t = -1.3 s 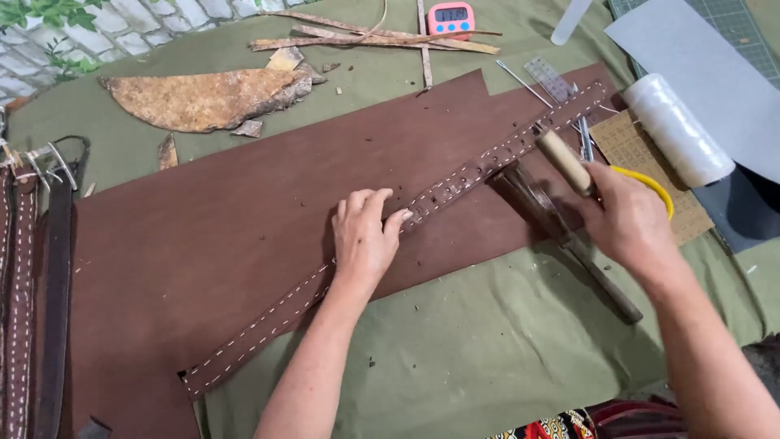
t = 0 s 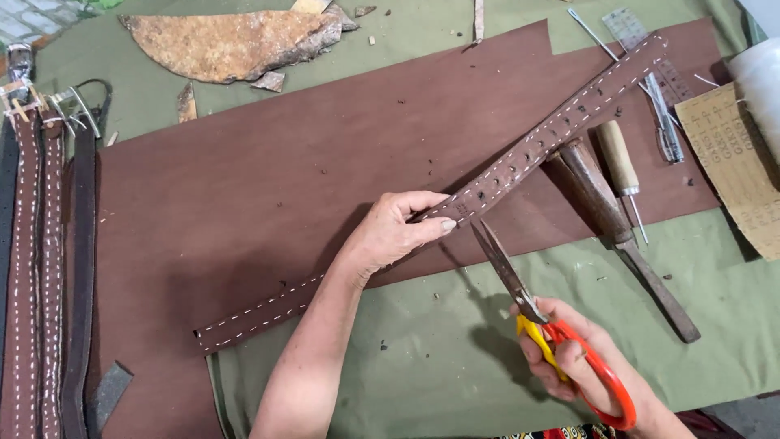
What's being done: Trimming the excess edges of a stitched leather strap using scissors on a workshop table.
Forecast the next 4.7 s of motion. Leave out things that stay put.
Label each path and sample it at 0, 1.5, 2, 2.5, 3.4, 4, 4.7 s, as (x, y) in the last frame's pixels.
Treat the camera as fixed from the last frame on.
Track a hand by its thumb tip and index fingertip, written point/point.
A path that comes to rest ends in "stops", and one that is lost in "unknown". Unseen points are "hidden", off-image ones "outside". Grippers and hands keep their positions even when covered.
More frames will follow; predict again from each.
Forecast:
scissors with red and yellow handles: (536, 317) (549, 299) (548, 304) (547, 302) (551, 302) (557, 295) (560, 296)
left hand: (450, 226)/(463, 212) (458, 223)/(461, 230) (457, 222)/(462, 227) (459, 225)/(466, 220) (459, 224)/(466, 215) (461, 226)/(468, 226) (464, 224)/(462, 233)
right hand: (557, 331)/(511, 320) (562, 307)/(523, 306) (576, 308)/(518, 312) (578, 301)/(517, 309) (564, 303)/(522, 313) (551, 319)/(535, 298) (549, 333)/(553, 285)

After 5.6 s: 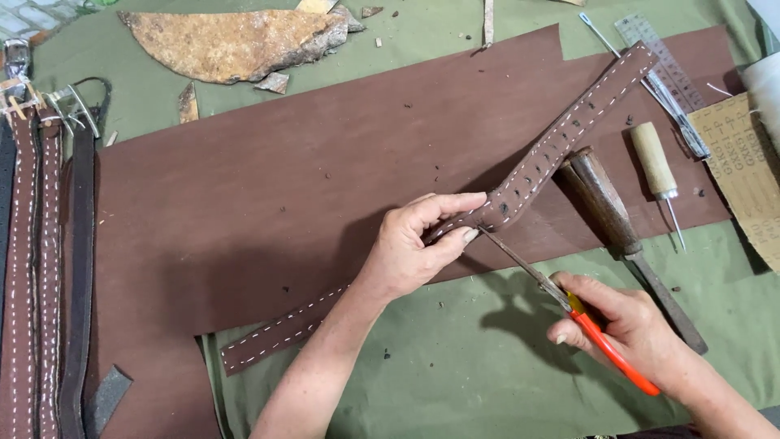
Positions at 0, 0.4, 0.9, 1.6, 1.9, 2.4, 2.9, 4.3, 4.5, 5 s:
brown leather strap with white stitching: (466, 219) (466, 224) (463, 222) (462, 223) (464, 224) (462, 234) (460, 240) (451, 247) stops
scissors with red and yellow handles: (564, 301) (561, 305) (558, 311) (559, 313) (564, 313) (565, 320) (563, 324) (551, 342) (550, 341) (562, 337)
left hand: (466, 233)/(478, 200) (462, 236)/(479, 206) (471, 237)/(482, 199) (465, 238)/(478, 204) (470, 238)/(488, 207) (465, 248)/(487, 217) (463, 253)/(491, 222) (455, 262)/(479, 231) (453, 262)/(480, 233) (460, 262)/(481, 233)
right hand: (556, 337)/(553, 286) (541, 335)/(551, 294) (538, 330)/(537, 327) (534, 336)/(549, 306) (549, 337)/(539, 319) (544, 343)/(553, 311) (541, 349)/(556, 315) (556, 366)/(525, 340) (556, 356)/(525, 345) (551, 360)/(545, 336)

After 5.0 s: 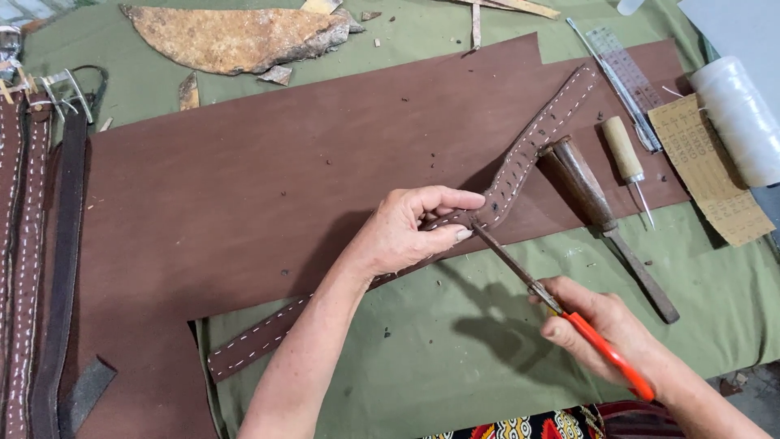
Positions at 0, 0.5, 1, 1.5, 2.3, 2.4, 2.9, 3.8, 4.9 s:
scissors with red and yellow handles: (553, 305) (548, 303) (537, 302) (540, 304) (547, 307) (547, 309) (553, 309) (554, 309) (560, 322)
left hand: (461, 232)/(480, 205) (455, 231)/(479, 206) (453, 229)/(475, 207) (457, 232)/(482, 198) (459, 230)/(473, 165) (460, 232)/(473, 166) (456, 235)/(483, 169) (455, 235)/(482, 169) (456, 243)/(493, 211)
right hand: (546, 325)/(537, 308) (520, 329)/(544, 281) (513, 324)/(533, 288) (535, 313)/(517, 323) (551, 329)/(516, 310) (550, 331)/(516, 313) (549, 328)/(524, 317) (553, 331)/(525, 318) (553, 345)/(541, 325)

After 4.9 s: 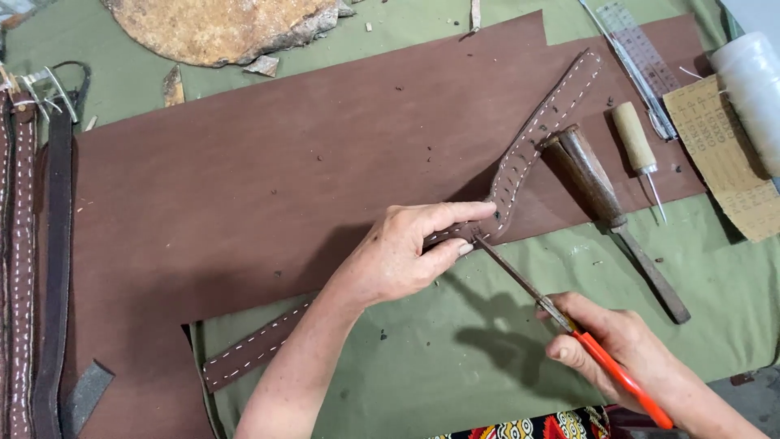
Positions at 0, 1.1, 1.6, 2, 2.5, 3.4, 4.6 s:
brown leather strap with white stitching: (457, 232) (447, 228) (428, 208) (441, 200) (440, 202) (449, 197) (431, 211)
scissors with red and yellow handles: (563, 322) (541, 319) (554, 324) (549, 314) (542, 317) (546, 307) (535, 318)
left hand: (451, 245)/(490, 211) (452, 241)/(473, 183) (429, 227)/(431, 222) (440, 216)/(442, 212) (439, 214)/(440, 215) (439, 200)/(443, 208) (439, 231)/(429, 227)
right hand: (555, 347)/(543, 324) (547, 336)/(515, 335) (552, 330)/(518, 338) (583, 321)/(515, 342) (551, 330)/(510, 339) (544, 324)/(527, 336) (522, 335)/(510, 324)

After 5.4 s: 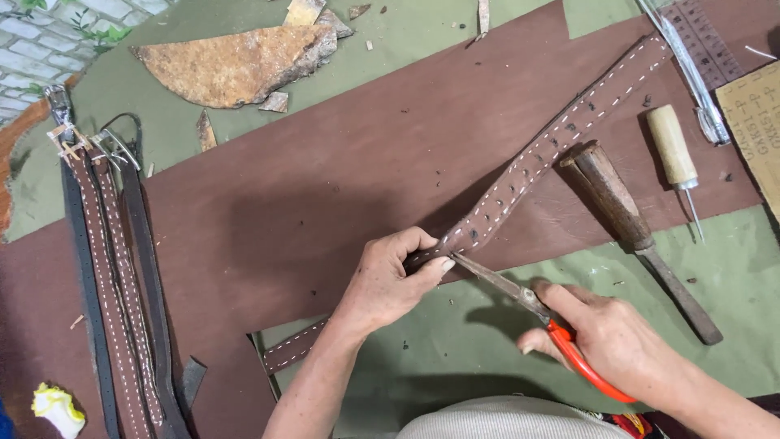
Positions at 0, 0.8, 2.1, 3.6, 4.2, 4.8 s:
brown leather strap with white stitching: (441, 249) (445, 250) (442, 257) (456, 250) (457, 240) (438, 244)
scissors with red and yellow handles: (542, 313) (544, 321) (544, 332) (545, 331) (535, 324) (532, 334)
left hand: (444, 264)/(427, 273) (447, 268)/(452, 218) (446, 271)/(462, 238) (468, 270)/(483, 227) (463, 255)/(477, 217) (454, 279)/(492, 245)
right hand: (522, 344)/(537, 301) (531, 345)/(519, 335) (535, 355)/(517, 344) (528, 349)/(526, 348) (510, 334)/(513, 332) (522, 350)/(510, 359)

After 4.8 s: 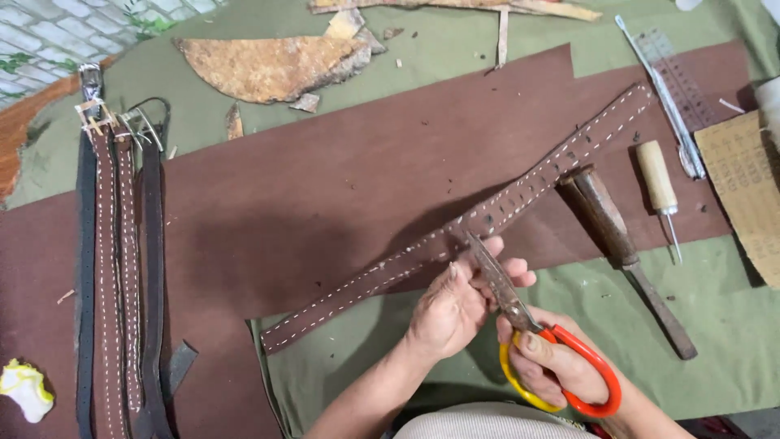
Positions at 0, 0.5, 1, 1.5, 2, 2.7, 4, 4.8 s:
brown leather strap with white stitching: (446, 238) (463, 251) (463, 251) (451, 222) (437, 207) (448, 230) (442, 242) (431, 237)
scissors with red and yellow handles: (526, 323) (555, 319) (538, 317) (538, 328) (522, 307) (526, 317) (519, 320) (520, 325)
left hand: (459, 270)/(495, 243) (453, 272)/(468, 271) (472, 280)/(470, 282) (454, 243)/(465, 245) (440, 219)/(454, 245) (452, 249)/(454, 242) (443, 256)/(452, 258) (435, 241)/(438, 230)
right hand: (517, 336)/(504, 347) (580, 328)/(528, 327) (548, 326)/(514, 331) (540, 337)/(510, 333) (519, 314)/(496, 315) (531, 334)/(500, 325) (502, 333)/(504, 341) (503, 336)/(504, 336)

